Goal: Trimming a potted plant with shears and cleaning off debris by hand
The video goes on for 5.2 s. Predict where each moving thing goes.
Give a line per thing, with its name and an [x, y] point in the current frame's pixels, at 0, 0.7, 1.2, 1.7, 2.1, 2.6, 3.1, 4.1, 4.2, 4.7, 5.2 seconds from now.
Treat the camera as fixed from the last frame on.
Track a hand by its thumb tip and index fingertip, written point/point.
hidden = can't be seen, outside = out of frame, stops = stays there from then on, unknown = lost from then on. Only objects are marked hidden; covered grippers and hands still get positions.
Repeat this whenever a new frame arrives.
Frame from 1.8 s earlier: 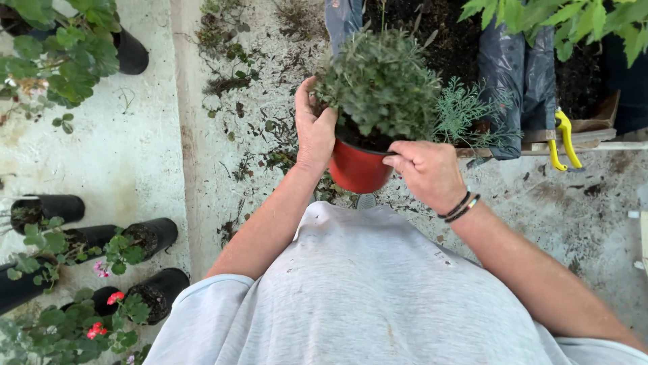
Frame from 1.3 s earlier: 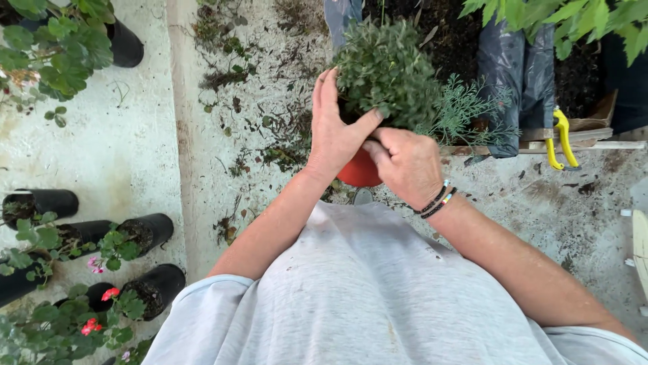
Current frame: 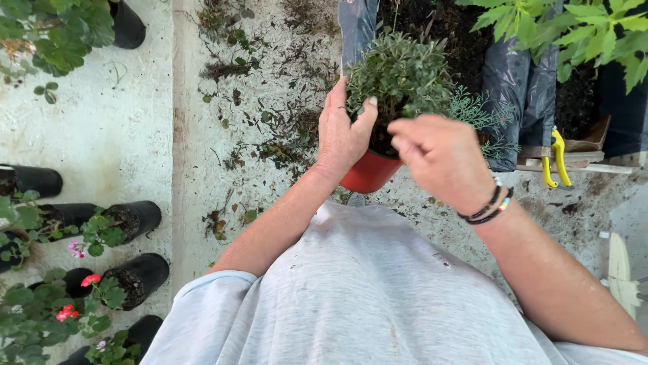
left hand: [371, 101]/[346, 78] [361, 106]/[343, 84] [357, 107]/[342, 83] [358, 108]/[343, 83] [360, 111]/[347, 84] [361, 113]/[347, 87] [364, 115]/[351, 87] [364, 115]/[352, 86] [365, 114]/[353, 86] [366, 109]/[354, 83] [367, 104]/[356, 81]
right hand: [397, 138]/[385, 131] [395, 109]/[406, 98] [392, 100]/[387, 101] [387, 88]/[379, 93] [391, 86]/[381, 89] [387, 81]/[381, 81] [394, 87]/[391, 83] unknown

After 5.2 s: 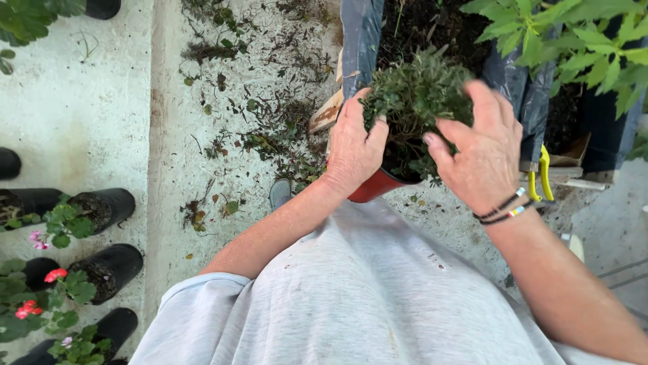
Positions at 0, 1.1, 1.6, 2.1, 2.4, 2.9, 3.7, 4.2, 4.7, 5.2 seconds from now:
bushy plant in red pot: [403, 124] [396, 130] [409, 126] [406, 130] [406, 129] [411, 130] [403, 133] [414, 134] [409, 135] [420, 136]
left hand: [380, 118]/[368, 92] [379, 118]/[370, 89] [381, 114]/[372, 91] [379, 122]/[373, 95] [378, 121]/[373, 94] [381, 121]/[368, 96] [375, 123]/[364, 95] [381, 123]/[372, 98] [381, 125]/[370, 99] [397, 110]/[384, 85]
right hand: [430, 141]/[440, 128] [412, 122]/[411, 123] [435, 136]/[435, 142] [422, 132]/[429, 125] [435, 125]/[435, 127] [531, 151]/[527, 145] [424, 75]/[424, 55] [493, 181]/[522, 213] [424, 188]/[432, 168] [427, 187]/[436, 188]

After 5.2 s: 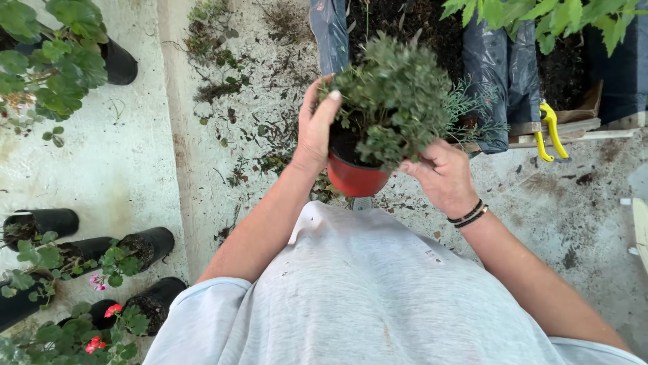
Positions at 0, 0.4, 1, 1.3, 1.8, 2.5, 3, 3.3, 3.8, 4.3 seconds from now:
bushy plant in red pot: [383, 116] [374, 105] [363, 101] [363, 100] [367, 100] [345, 96] [356, 103] [376, 93] [374, 95] [365, 96]
left hand: [348, 95]/[338, 76] [338, 86]/[315, 62] [344, 107]/[332, 89] [349, 106]/[333, 82] [357, 128]/[353, 100] [330, 108]/[327, 89] [337, 119]/[336, 93] [366, 122]/[340, 77] [370, 86]/[344, 79] [352, 92]/[333, 83]
right hand: [405, 164]/[415, 163] [381, 146]/[404, 139] [365, 141]/[382, 129] [369, 139]/[386, 124] [365, 142]/[379, 129] [437, 149]/[421, 143] [369, 136]/[369, 133] [369, 136]/[374, 133] [368, 135]/[373, 131] [404, 118]/[398, 109]

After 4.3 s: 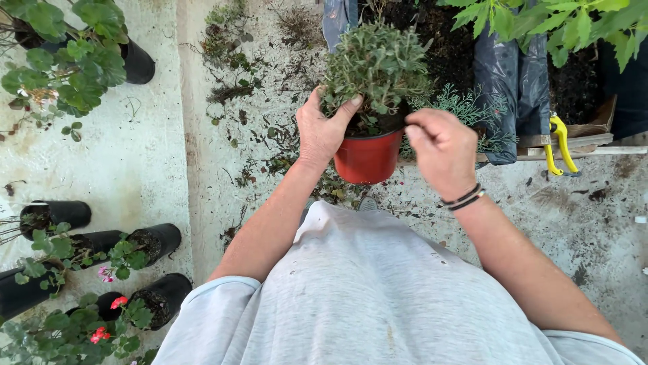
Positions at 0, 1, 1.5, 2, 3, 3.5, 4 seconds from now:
bushy plant in red pot: [372, 103] [377, 108] [379, 110] [382, 110] [388, 107] [390, 106] [405, 116]
yellow pruning shears: [560, 144] [560, 144] [560, 144] [560, 144] [554, 132] [528, 157] [484, 131]
left hand: [359, 99]/[341, 90] [358, 105]/[343, 94] [359, 107]/[343, 98] [363, 104]/[346, 102] [361, 108]/[352, 94] [370, 111]/[360, 93] [390, 135]/[376, 98]
right hand: [409, 126]/[404, 118] [463, 109]/[458, 106] [434, 96]/[430, 96] [501, 118]/[491, 109] [548, 159]/[564, 147] [488, 173]/[499, 165] [428, 161]/[436, 149]

